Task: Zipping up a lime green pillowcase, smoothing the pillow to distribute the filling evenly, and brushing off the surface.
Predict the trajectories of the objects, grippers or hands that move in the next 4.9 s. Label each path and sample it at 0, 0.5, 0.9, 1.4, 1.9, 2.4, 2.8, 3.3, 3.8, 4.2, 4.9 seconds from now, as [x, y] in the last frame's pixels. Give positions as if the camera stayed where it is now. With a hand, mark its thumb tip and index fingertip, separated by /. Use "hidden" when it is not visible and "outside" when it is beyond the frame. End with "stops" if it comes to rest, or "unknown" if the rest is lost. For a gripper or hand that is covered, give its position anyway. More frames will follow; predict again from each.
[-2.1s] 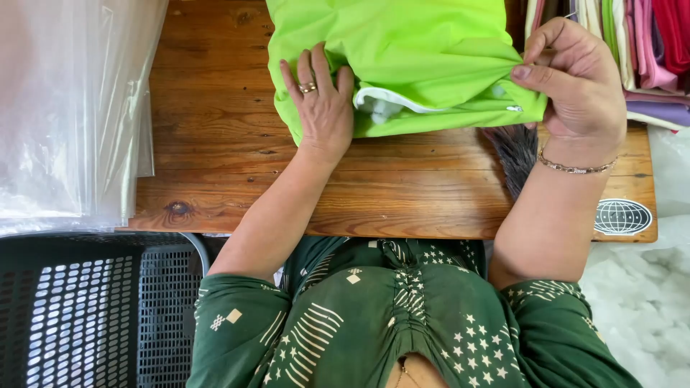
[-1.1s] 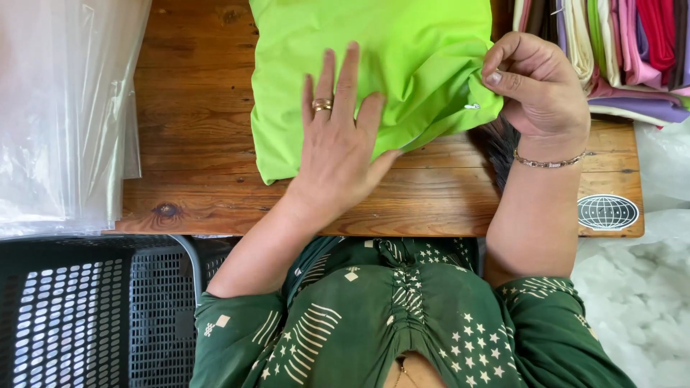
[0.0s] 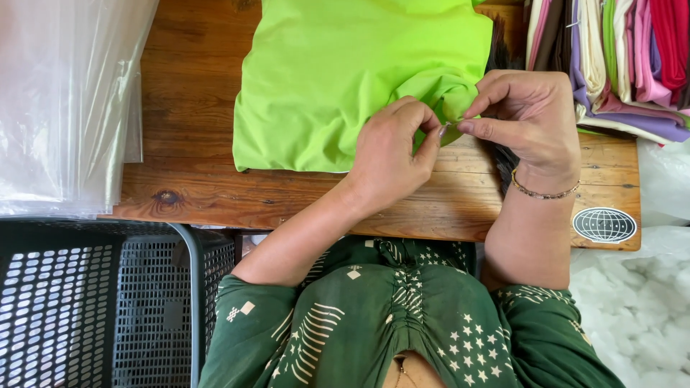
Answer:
lime green pillow: [360, 73] [378, 80] [382, 82] [376, 69] [372, 75] [366, 77] [367, 78] [367, 79] [369, 76] [361, 74] [353, 68]
left hand: [435, 132]/[431, 138] [410, 139]/[408, 152] [429, 160]/[422, 115] [386, 96]/[393, 82] [442, 181]/[430, 155] [432, 134]/[433, 126] [437, 130]/[444, 116] [440, 144]/[437, 136] [432, 120]/[432, 122] [419, 105]/[412, 119] [397, 92]/[407, 96]
right hand: [458, 127]/[468, 114] [518, 82]/[529, 80] [507, 108]/[527, 97] [444, 125]/[454, 111] [468, 97]/[463, 101] [447, 118]/[452, 130] [448, 111]/[452, 112] [454, 125]/[461, 119] [443, 105]/[482, 90] [423, 101]/[438, 131] [436, 126]/[462, 82]

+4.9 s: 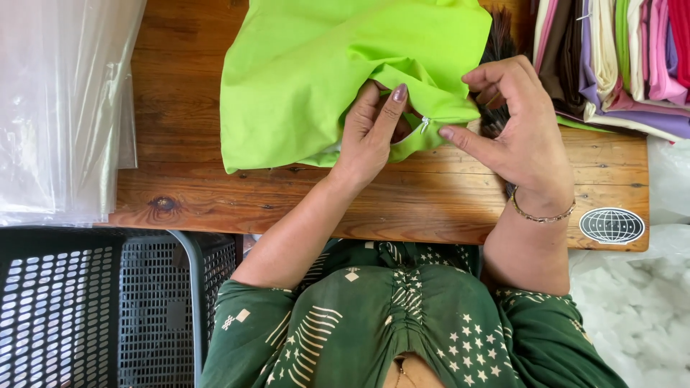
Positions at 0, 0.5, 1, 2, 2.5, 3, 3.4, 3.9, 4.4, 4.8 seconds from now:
lime green pillow: [351, 69] [355, 68] [355, 69] [388, 66] [389, 64] [410, 66] [421, 60] stops
left hand: [399, 94]/[408, 97] [441, 131]/[431, 119] [407, 125]/[404, 129] [365, 150]/[360, 150] [332, 146]/[328, 148] [377, 139]/[375, 146] [377, 100]/[394, 95] [376, 137]/[394, 113] [383, 143]/[384, 142] [378, 151]/[375, 127]
right hand: [440, 129]/[466, 82] [449, 128]/[454, 126] [453, 108]/[461, 116] [535, 71]/[546, 80] [550, 65]/[563, 73] [426, 116]/[467, 67] [364, 163]/[383, 141] [394, 121]/[403, 127] [399, 123]/[404, 129] [391, 143]/[385, 129]

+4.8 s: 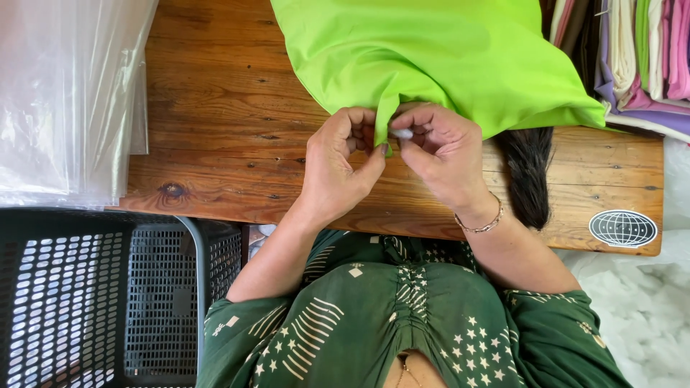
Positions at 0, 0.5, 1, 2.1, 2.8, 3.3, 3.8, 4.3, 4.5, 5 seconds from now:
lime green pillow: [429, 56] [429, 58] [431, 55] [420, 57] [414, 64] stops
left hand: [384, 144]/[381, 120] [395, 152]/[388, 118] [395, 158]/[397, 126] [335, 127]/[351, 117] [366, 184]/[355, 177] [366, 143]/[352, 135] [371, 144]/[354, 133] [361, 143]/[357, 144] [367, 146]/[355, 139] [362, 144]/[360, 139]
right hand: [397, 137]/[392, 123] [391, 130]/[408, 136] [399, 123]/[414, 138] [411, 105]/[423, 108] [389, 136]/[395, 127] [385, 135]/[397, 144] stops

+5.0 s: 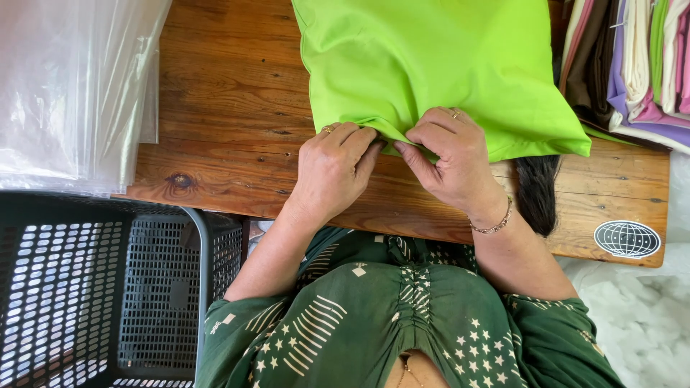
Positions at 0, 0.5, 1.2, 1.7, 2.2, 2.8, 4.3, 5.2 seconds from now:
lime green pillow: [433, 67] [427, 68] [400, 94] [386, 121] [377, 121] [398, 130] [414, 105] [424, 102]
left hand: [377, 143]/[374, 138] [354, 157]/[350, 162] [345, 176]/[314, 109] [429, 194]/[410, 180] [382, 96]/[361, 30] [382, 135]/[384, 112] [386, 90]/[389, 86] [409, 111]/[413, 53]
right hand: [398, 139]/[412, 149] [387, 150]/[402, 160] [458, 118]/[495, 72] [481, 98]/[466, 97] [400, 135]/[413, 74] [421, 110]/[428, 97] [447, 130]/[468, 101] [442, 129]/[468, 79]

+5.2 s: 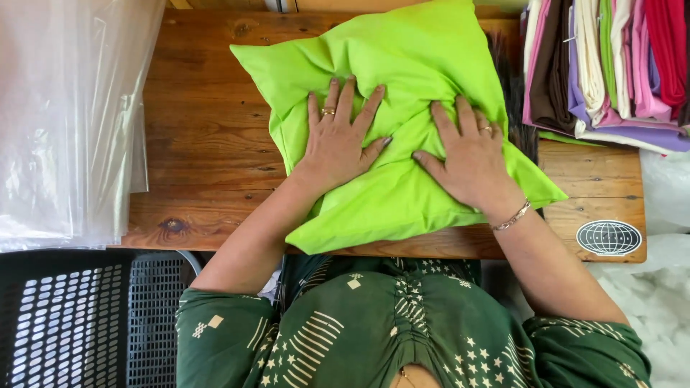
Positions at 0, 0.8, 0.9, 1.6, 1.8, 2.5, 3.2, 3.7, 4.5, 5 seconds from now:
lime green pillow: [397, 129] [385, 142] [383, 147] [394, 156] [391, 141] [378, 132] [385, 157] [382, 156] [391, 153] [394, 145]
left hand: [384, 138]/[381, 86] [386, 121]/[357, 54] [377, 118]/[357, 50] [372, 128]/[354, 105] [339, 95]/[320, 97] [383, 128]/[357, 60] [369, 132]/[350, 83] [379, 129]/[363, 107] [358, 151]/[338, 65] [372, 193]/[385, 134]
right hand: [417, 153]/[436, 104] [414, 107]/[410, 75] [413, 119]/[399, 94] [430, 120]/[441, 79] [417, 251]/[402, 181] [466, 161]/[426, 91] [454, 135]/[461, 102] [424, 112]/[422, 101] [460, 131]/[490, 69] [418, 189]/[405, 147]

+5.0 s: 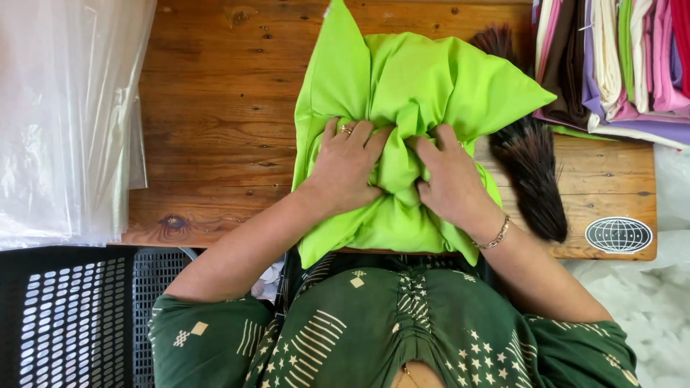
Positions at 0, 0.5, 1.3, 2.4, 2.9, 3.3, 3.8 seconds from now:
left hand: [376, 189]/[390, 129] [371, 188]/[348, 72] [387, 149]/[379, 51] [365, 128]/[348, 105] [393, 171]/[371, 72] [342, 144]/[348, 80] [368, 204]/[372, 166]
right hand: [423, 185]/[411, 142] [452, 181]/[456, 64] [399, 217]/[403, 156] [457, 165]/[448, 139] [407, 132]/[396, 79] [445, 145]/[443, 88] [437, 185]/[421, 168]

